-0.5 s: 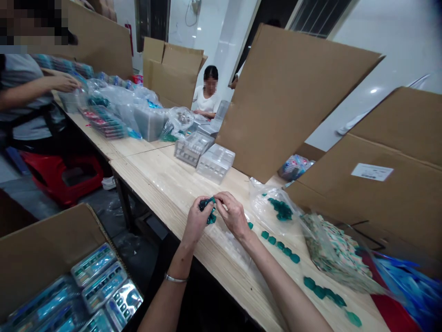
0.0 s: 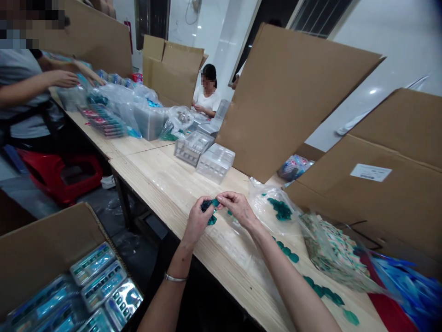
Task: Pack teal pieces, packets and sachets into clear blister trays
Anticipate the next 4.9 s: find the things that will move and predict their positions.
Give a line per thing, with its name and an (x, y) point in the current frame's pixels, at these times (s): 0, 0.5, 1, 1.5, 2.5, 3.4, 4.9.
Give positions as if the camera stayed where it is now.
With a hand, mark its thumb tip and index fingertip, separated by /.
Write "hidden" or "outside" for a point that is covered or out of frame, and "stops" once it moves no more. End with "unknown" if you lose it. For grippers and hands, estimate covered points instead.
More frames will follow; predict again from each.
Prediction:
bunch of teal pieces: (209, 210) (200, 207) (191, 206) (196, 208) (202, 206) (203, 210) (191, 207)
flat teal piece: (215, 202) (222, 190) (213, 197) hidden hidden hidden (212, 197)
left hand: (216, 204)/(214, 202) (205, 199)/(203, 197) (194, 194)/(193, 195) (196, 194)/(199, 193) (207, 199)/(206, 198) (209, 202)/(207, 204) (195, 195)/(195, 195)
right hand: (218, 198)/(215, 199) (222, 190)/(219, 190) (210, 195)/(209, 196) (199, 195)/(197, 197) (210, 197)/(207, 196) (211, 202)/(206, 198) (208, 193)/(206, 194)

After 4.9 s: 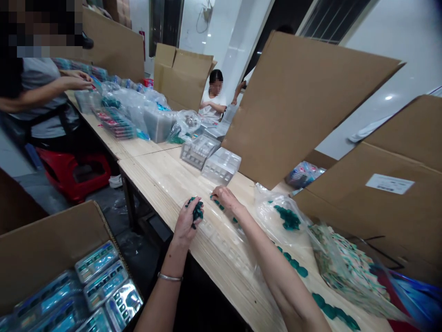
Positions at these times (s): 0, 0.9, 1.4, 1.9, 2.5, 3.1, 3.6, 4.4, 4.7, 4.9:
bunch of teal pieces: (196, 211) (201, 211) (201, 209) (206, 211) (204, 211) (201, 210) (191, 206) stops
flat teal piece: hidden (206, 198) (209, 197) (211, 197) (211, 204) (208, 203) (215, 186) (209, 190) stops
left hand: (200, 199)/(201, 199) (199, 197)/(203, 199) (207, 200)/(207, 198) (211, 202)/(212, 202) (210, 205)/(211, 205) (208, 204)/(207, 206) (198, 197)/(197, 202) stops
right hand: (213, 197)/(211, 198) (208, 201)/(207, 198) (212, 200)/(213, 199) (215, 200)/(210, 196) (215, 204)/(207, 200) (210, 202)/(207, 201) (216, 185)/(214, 184) (210, 190)/(207, 189) stops

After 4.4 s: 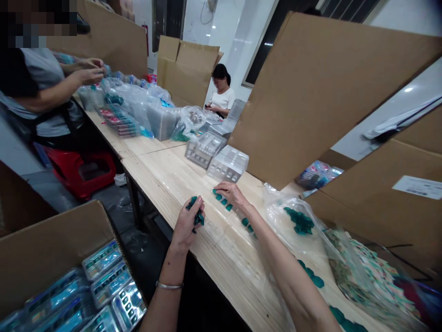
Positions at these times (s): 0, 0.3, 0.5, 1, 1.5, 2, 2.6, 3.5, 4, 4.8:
bunch of teal pieces: (196, 211) (197, 211) (198, 211) (198, 212) (204, 216) (202, 215) (199, 214) (204, 215) (201, 216) (194, 212)
flat teal piece: hidden hidden hidden hidden (206, 200) (209, 199) (221, 192) (208, 202) (208, 205) (212, 187)
left hand: (201, 199)/(202, 203) (203, 199)/(203, 203) (204, 199)/(203, 203) (203, 200)/(204, 203) (211, 205)/(209, 202) (207, 202)/(208, 204) (203, 201)/(205, 201) (209, 206)/(209, 204) (210, 206)/(208, 208) (200, 200)/(200, 205)
right hand: (216, 191)/(213, 191) (215, 192)/(213, 192) (213, 192)/(213, 192) (212, 193)/(212, 190) (206, 198)/(208, 198) (213, 202)/(211, 199) (225, 194)/(224, 194) (214, 205)/(211, 206) (212, 206)/(207, 201) (212, 188)/(210, 187)

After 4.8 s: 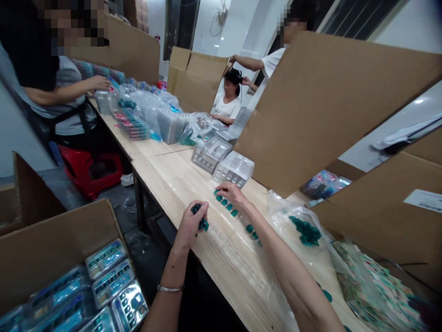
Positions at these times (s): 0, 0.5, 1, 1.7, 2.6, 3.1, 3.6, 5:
bunch of teal pieces: (200, 216) (202, 216) (212, 226) (237, 238) (249, 246) (255, 250) (235, 235) (232, 231)
flat teal piece: hidden hidden hidden hidden hidden hidden (247, 218) (239, 224)
left hand: (207, 204)/(207, 209) (209, 204)/(209, 206) (215, 206)/(221, 213) (242, 218)/(246, 223) unknown
right hand: (217, 193)/(215, 191) (214, 196)/(212, 191) (214, 215)/(210, 212) (261, 228)/(256, 224) unknown

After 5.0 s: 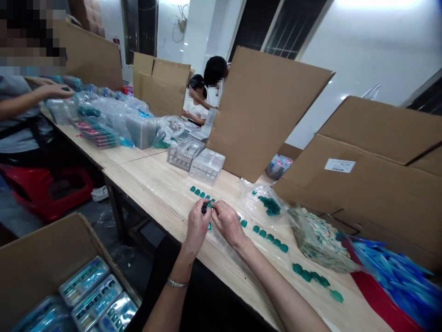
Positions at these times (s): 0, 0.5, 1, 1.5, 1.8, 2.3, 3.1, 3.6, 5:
bunch of teal pieces: (206, 212) (191, 207) (168, 206) (165, 205) (166, 207) (176, 207) (178, 201) (173, 201) (173, 201)
flat teal piece: (210, 205) (199, 200) (187, 179) (183, 183) stops
left hand: (208, 206)/(210, 202) (196, 200)/(197, 199) (173, 193)/(174, 196) (157, 191)/(169, 192) (154, 194)/(168, 193) (174, 192)/(180, 191) (185, 196)/(186, 193) (183, 195)/(181, 196) (176, 196)/(178, 195)
right hand: (213, 209)/(208, 204) (200, 200)/(199, 198) (190, 179)/(184, 179) (184, 184)/(181, 186) (173, 202)/(173, 199) (186, 191)/(187, 189) (190, 195)/(188, 193) (187, 191)/(187, 190) (186, 191)/(186, 190)

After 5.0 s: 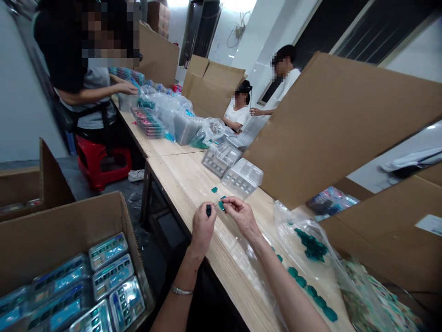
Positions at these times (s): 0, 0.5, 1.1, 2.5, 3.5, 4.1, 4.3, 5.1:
bunch of teal pieces: (209, 210) (197, 211) (197, 210) (218, 214) (216, 214) (220, 216) stops
flat teal piece: (222, 202) (214, 181) (210, 185) (216, 188) stops
left hand: (213, 206)/(214, 205) (204, 200)/(207, 201) (203, 199)/(206, 200) (229, 209)/(228, 209) (228, 210)/(227, 211) (230, 214)/(230, 212) stops
right hand: (225, 204)/(223, 201) (215, 180)/(213, 179) (210, 183)/(211, 184) (234, 213)/(230, 213) (234, 214)/(227, 210) (233, 212)/(229, 210) (234, 212)/(231, 211) (237, 214)/(234, 215)

